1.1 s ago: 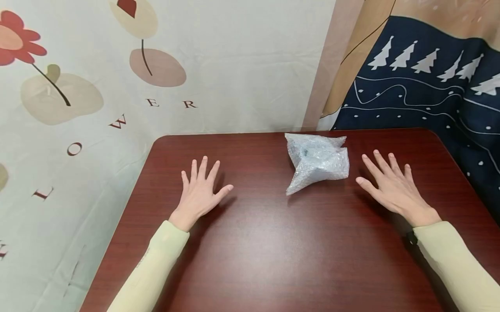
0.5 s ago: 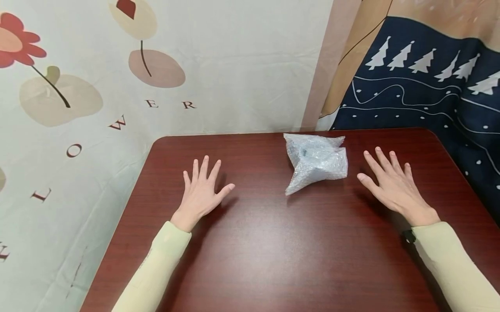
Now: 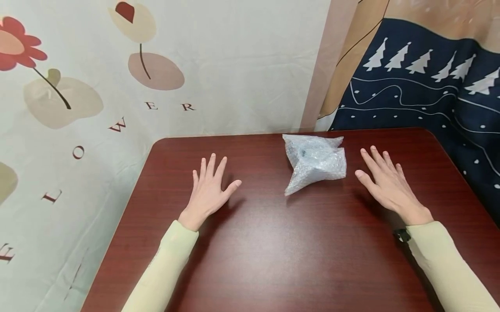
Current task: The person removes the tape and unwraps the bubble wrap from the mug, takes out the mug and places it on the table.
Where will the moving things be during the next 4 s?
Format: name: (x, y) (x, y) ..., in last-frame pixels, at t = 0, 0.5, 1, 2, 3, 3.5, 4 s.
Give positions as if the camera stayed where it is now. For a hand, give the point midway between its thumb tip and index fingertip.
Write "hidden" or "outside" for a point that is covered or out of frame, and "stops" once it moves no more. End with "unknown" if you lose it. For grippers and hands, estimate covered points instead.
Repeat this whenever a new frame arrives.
clear bubble wrap sheet: (314, 161) (314, 161) (314, 161) (307, 163) (302, 166) stops
blue ceramic mug: (313, 159) (313, 159) (313, 159) (307, 162) (303, 166) stops
left hand: (226, 169) (242, 164) (266, 162) (282, 163) (281, 175) (285, 182) (284, 181)
right hand: (354, 161) (351, 159) (345, 151) (320, 160) (319, 167) (301, 181) (300, 181)

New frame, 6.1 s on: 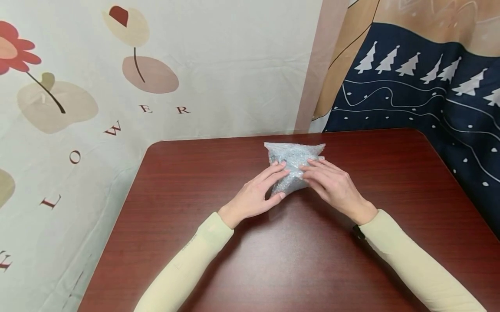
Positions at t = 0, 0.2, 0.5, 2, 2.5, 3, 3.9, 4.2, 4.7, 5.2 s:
right hand: (298, 181) (298, 179) (297, 176) (301, 167) (303, 161) (306, 141) (297, 126) (307, 111) (307, 144) (306, 160)

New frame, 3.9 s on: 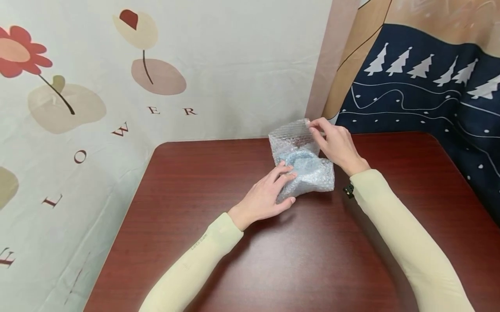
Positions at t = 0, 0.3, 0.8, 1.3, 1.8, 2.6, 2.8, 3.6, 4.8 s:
left hand: (289, 187) (288, 187) (289, 187) (289, 188) (290, 187) (277, 153) (281, 154) (282, 157) (281, 158)
right hand: (304, 128) (314, 113) (314, 147) (312, 163) (312, 164) (312, 163) (312, 163) (312, 162) (317, 169)

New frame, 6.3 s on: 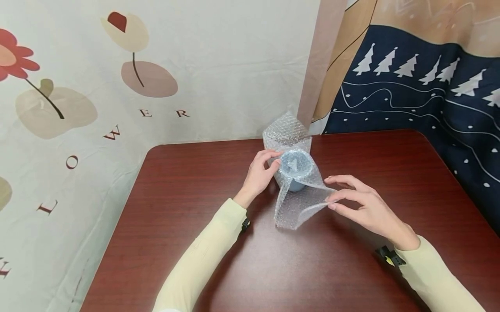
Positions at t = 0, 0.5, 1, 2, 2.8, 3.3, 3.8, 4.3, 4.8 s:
clear bubble wrap sheet: (295, 174) (296, 177) (296, 177) (296, 180) (298, 183) (300, 184) (304, 185) (306, 185) (309, 186)
right hand: (324, 208) (322, 211) (304, 172) (294, 178) (295, 182) (306, 173) (322, 165) (333, 162) (346, 149)

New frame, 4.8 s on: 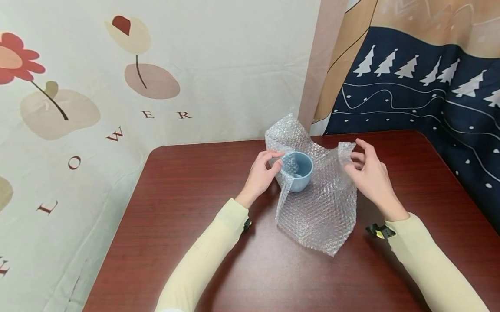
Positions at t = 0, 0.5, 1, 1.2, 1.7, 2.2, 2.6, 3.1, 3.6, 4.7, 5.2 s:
right hand: (347, 150) (349, 156) (362, 160) (363, 165) (368, 172) (369, 176) (369, 176) (357, 166) (338, 163) (302, 159) (302, 161)

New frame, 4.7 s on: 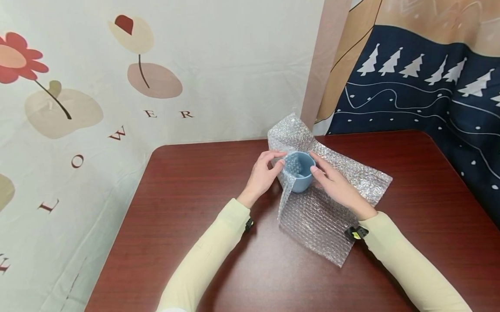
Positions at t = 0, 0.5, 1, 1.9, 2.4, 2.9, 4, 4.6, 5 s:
clear bubble wrap sheet: (319, 190) (318, 190) (318, 191) (316, 191) (315, 190) (313, 188) (308, 186) stops
left hand: (278, 158) (278, 157) (275, 157) (278, 172) (270, 173) (257, 167) (226, 164) (223, 171) (223, 180)

